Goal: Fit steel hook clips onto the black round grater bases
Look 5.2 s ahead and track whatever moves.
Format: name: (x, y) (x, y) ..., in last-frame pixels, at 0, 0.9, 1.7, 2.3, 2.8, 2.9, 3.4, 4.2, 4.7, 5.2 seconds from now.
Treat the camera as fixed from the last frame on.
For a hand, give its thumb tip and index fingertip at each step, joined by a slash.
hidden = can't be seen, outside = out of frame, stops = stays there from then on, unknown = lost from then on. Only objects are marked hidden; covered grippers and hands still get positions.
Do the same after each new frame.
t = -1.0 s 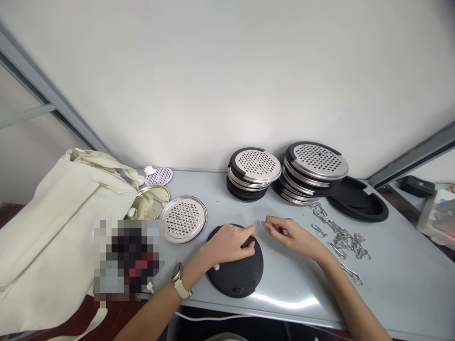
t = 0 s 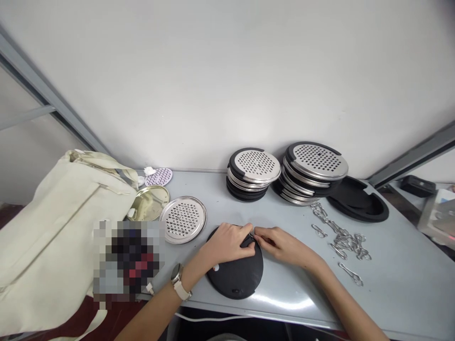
right hand: (257, 239)/(265, 249) (257, 238)/(260, 248) (255, 234)/(260, 244) (255, 237)/(256, 244) (254, 236)/(262, 244) (254, 235)/(261, 244) (254, 235)/(252, 243) (255, 234)/(257, 243) (255, 233)/(260, 243) (255, 233)/(256, 241)

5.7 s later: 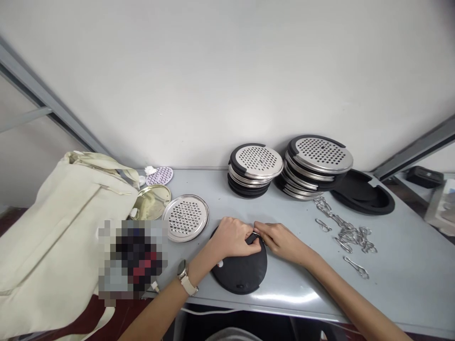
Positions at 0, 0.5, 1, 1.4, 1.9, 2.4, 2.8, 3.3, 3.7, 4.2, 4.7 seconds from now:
steel hook clip: (255, 230) (255, 230) (256, 231) (277, 224) (283, 218) (255, 223) (257, 224) (253, 223) (254, 224) (256, 229) (256, 232)
right hand: (258, 231)/(260, 239) (258, 232)/(259, 240) (260, 233)/(256, 239) (279, 227)/(280, 234) (286, 222)/(286, 225) (257, 224)/(262, 235) (258, 227)/(260, 234) (257, 226)/(255, 232) (258, 225)/(257, 231) (258, 231)/(262, 244) (259, 235)/(263, 244)

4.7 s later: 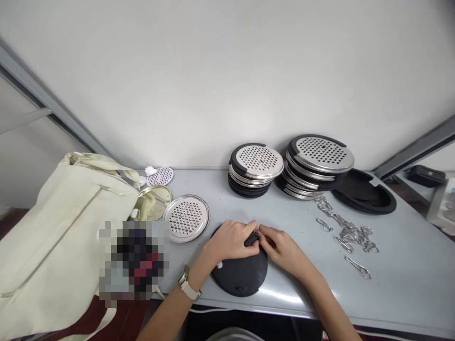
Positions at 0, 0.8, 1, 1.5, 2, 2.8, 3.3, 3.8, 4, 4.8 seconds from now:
left hand: (256, 241)/(252, 234) (255, 242)/(252, 236) (256, 242)/(253, 234) (257, 243)/(252, 234) (255, 243)/(252, 235) (257, 241)/(263, 228) (257, 242)/(264, 229) (258, 243)/(264, 226) (258, 243)/(265, 224) (258, 241)/(260, 236)
right hand: (260, 235)/(264, 245) (260, 234)/(264, 245) (261, 232)/(265, 243) (265, 230)/(262, 236) (261, 236)/(260, 242) (262, 236)/(257, 238) (264, 237)/(256, 236) (262, 236)/(255, 237) (262, 235)/(260, 242) (260, 234)/(263, 244)

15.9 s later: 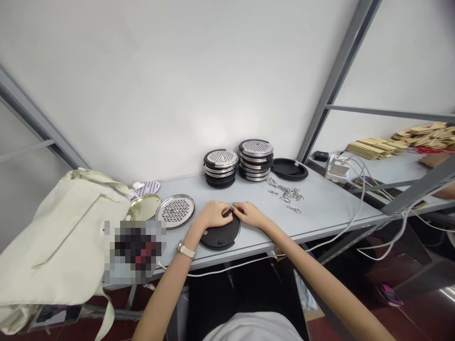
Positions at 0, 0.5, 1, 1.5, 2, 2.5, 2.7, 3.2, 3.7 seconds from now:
right hand: (233, 208)/(235, 216) (233, 208)/(232, 215) (233, 208)/(232, 215) (234, 209)/(234, 212) (232, 206)/(230, 211) (232, 207)/(229, 212) stops

